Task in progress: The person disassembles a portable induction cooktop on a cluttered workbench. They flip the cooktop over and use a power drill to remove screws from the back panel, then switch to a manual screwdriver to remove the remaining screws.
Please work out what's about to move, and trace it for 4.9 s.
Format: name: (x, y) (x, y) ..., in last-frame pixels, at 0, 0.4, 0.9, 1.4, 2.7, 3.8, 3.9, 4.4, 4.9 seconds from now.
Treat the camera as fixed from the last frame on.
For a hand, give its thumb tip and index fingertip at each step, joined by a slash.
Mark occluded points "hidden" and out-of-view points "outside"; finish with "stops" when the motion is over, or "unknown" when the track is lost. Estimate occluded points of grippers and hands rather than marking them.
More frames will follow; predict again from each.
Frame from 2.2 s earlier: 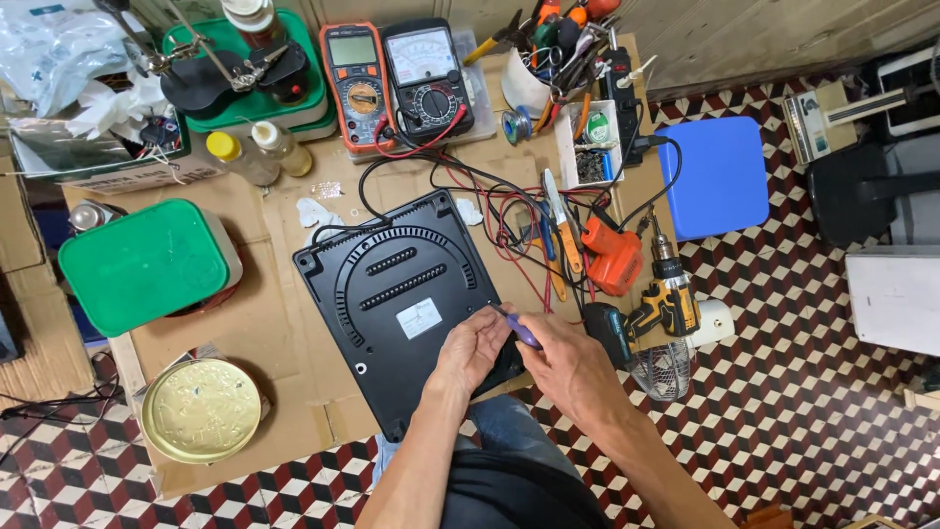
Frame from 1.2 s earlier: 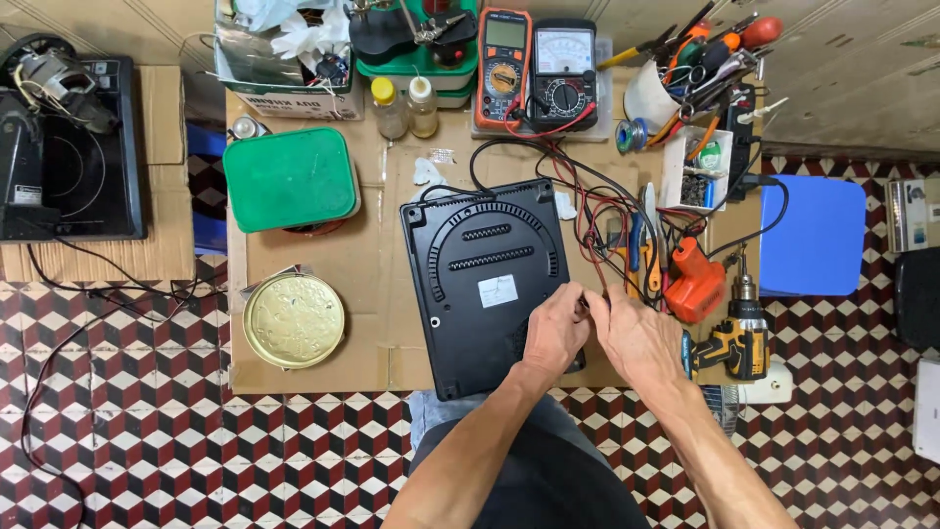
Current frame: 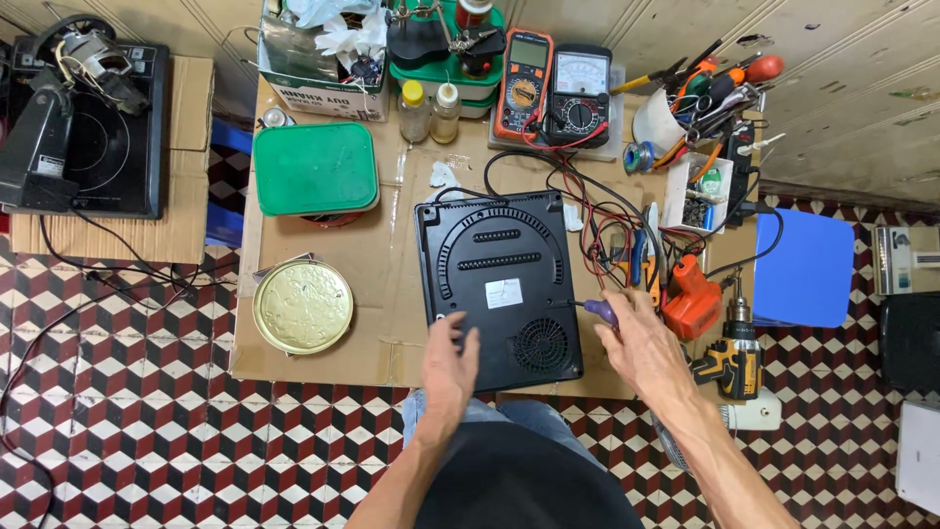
left hand: (476, 334)/(459, 316) (456, 337)/(441, 329) (456, 333)/(431, 323) (458, 333)/(432, 324) (464, 328)/(435, 317) (461, 326)/(434, 315) (460, 325)/(432, 316) (457, 329)/(427, 317) (448, 328)/(432, 319)
right hand: (593, 319)/(608, 295) (586, 319)/(609, 308) (594, 321)/(605, 298) (602, 317)/(615, 309) (612, 314)/(629, 306) (606, 322)/(616, 299) (617, 323)/(616, 303) (599, 309)/(628, 314) (599, 307)/(632, 309)

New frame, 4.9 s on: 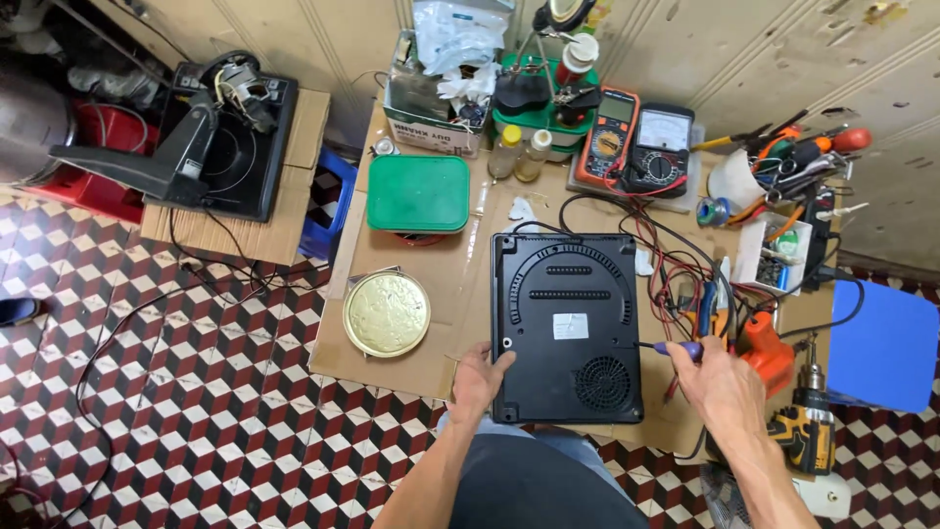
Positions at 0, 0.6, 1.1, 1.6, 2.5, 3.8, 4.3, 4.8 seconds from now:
purple-handled screwdriver: (661, 347) (599, 390) (557, 406) (544, 392) (504, 394) (455, 384) (451, 392) (450, 307)
left hand: (511, 355)/(494, 345) (402, 279)/(398, 272) (399, 276)/(396, 280) (386, 291)/(382, 284) (381, 281)/(379, 283) (364, 319)/(362, 302) (355, 409)/(349, 388) (358, 272)/(361, 261)
right hand: (670, 350)/(702, 357) (651, 417)/(667, 405) (604, 441)/(615, 429) (591, 429)/(604, 415) (555, 430)/(567, 412) (496, 402)/(482, 402) (454, 413)/(457, 409) (457, 345)/(480, 332)

